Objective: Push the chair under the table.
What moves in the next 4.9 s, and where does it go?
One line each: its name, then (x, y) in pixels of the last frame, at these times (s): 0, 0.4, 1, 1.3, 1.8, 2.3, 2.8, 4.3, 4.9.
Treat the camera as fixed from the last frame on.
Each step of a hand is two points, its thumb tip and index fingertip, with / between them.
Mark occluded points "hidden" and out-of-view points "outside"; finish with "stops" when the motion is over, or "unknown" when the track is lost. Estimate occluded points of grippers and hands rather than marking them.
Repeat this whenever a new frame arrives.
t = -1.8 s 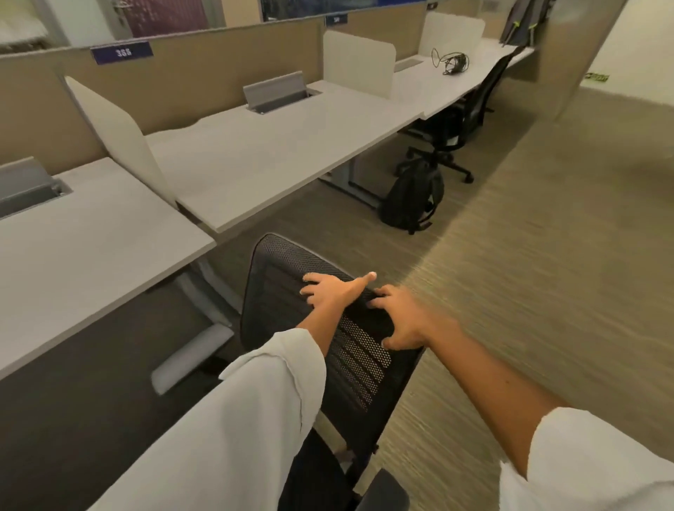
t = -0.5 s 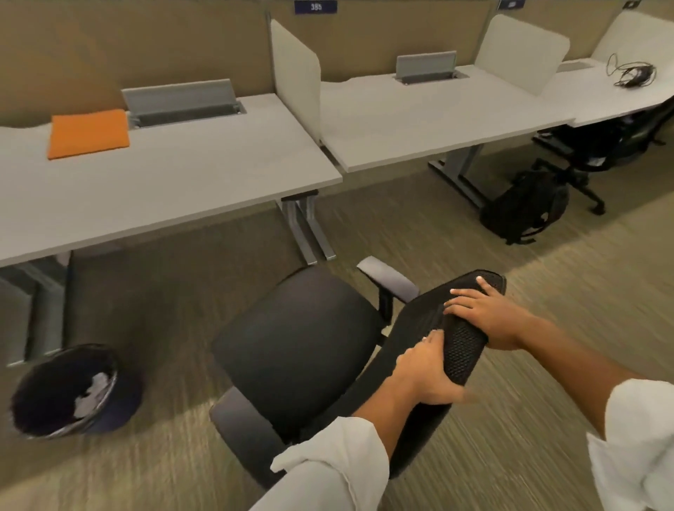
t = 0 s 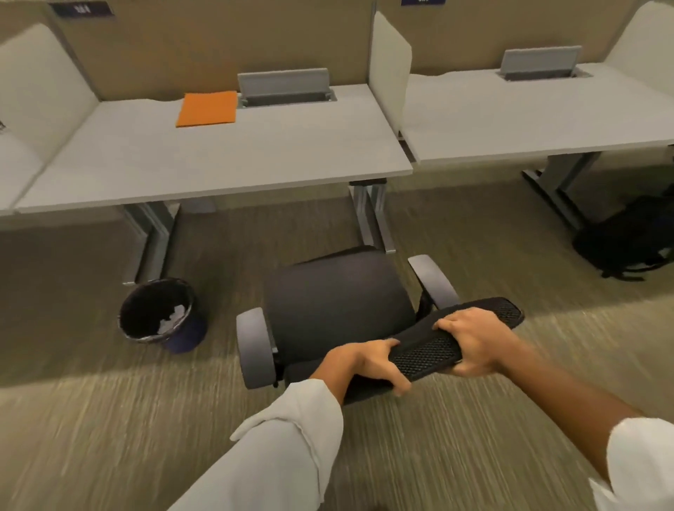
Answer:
black mesh-back office chair: (353, 332) (357, 334) (360, 347) (360, 347) (350, 319) (347, 325) (338, 338) (343, 324) (356, 330)
left hand: (403, 393)/(403, 347) (381, 410)/(386, 366) (284, 315)/(249, 306) (262, 326)/(223, 338) (269, 328)/(245, 341) (268, 331)/(234, 347) (417, 285)/(390, 284) (447, 314)/(436, 309) (397, 258)/(378, 246)
right hand: (436, 370)/(437, 336) (445, 397)/(437, 354) (362, 313)/(379, 313) (287, 306)/(297, 306) (256, 322)/(260, 320) (270, 307)/(280, 302) (410, 276)/(440, 270) (420, 286)/(442, 283) (403, 252)/(411, 228)

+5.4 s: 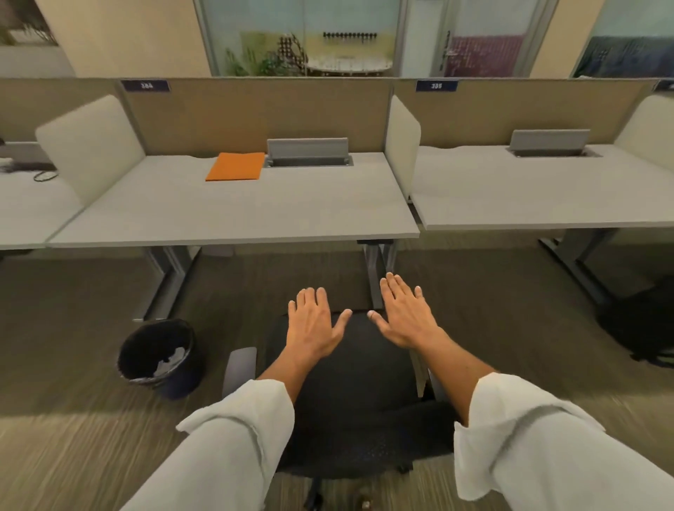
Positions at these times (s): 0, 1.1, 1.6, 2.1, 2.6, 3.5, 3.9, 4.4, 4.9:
black mesh-back office chair: (358, 406) (339, 421) (328, 421) (320, 425) (315, 413) (278, 365) (262, 339) (251, 307) (245, 280)
left hand: (347, 310)/(322, 292) outside/(271, 491) outside/(259, 476) (294, 504)/(258, 470) (288, 475)/(254, 448) (229, 377)/(209, 367) (215, 339)/(197, 336) (208, 293)/(191, 295) (205, 255)/(195, 259)
right hand: (369, 310)/(384, 276) (351, 510)/(393, 480) (325, 501)/(370, 465) (323, 487)/(362, 448) (316, 455)/(351, 424) (254, 367)/(298, 361) (254, 326)/(295, 324) (240, 282)/(279, 289) (235, 246)/(271, 256)

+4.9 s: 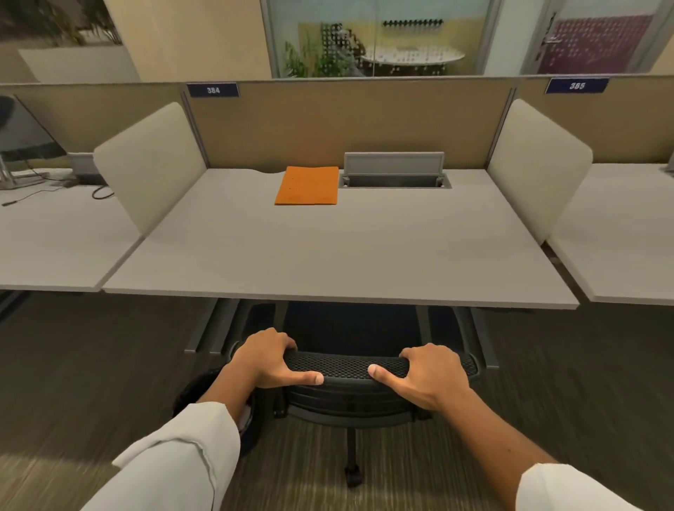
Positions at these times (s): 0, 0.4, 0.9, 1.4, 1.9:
black mesh-back office chair: (353, 377) (331, 337) (319, 309) (330, 304) (335, 303)
left hand: (322, 374)/(295, 357) (312, 328)/(286, 323) (304, 297)/(287, 290) (311, 299)/(298, 270) (312, 275)/(294, 250)
right hand: (371, 367)/(405, 362) (354, 320)/(386, 325) (344, 291)/(373, 279) (352, 290)/(375, 280) (353, 286)/(380, 263)

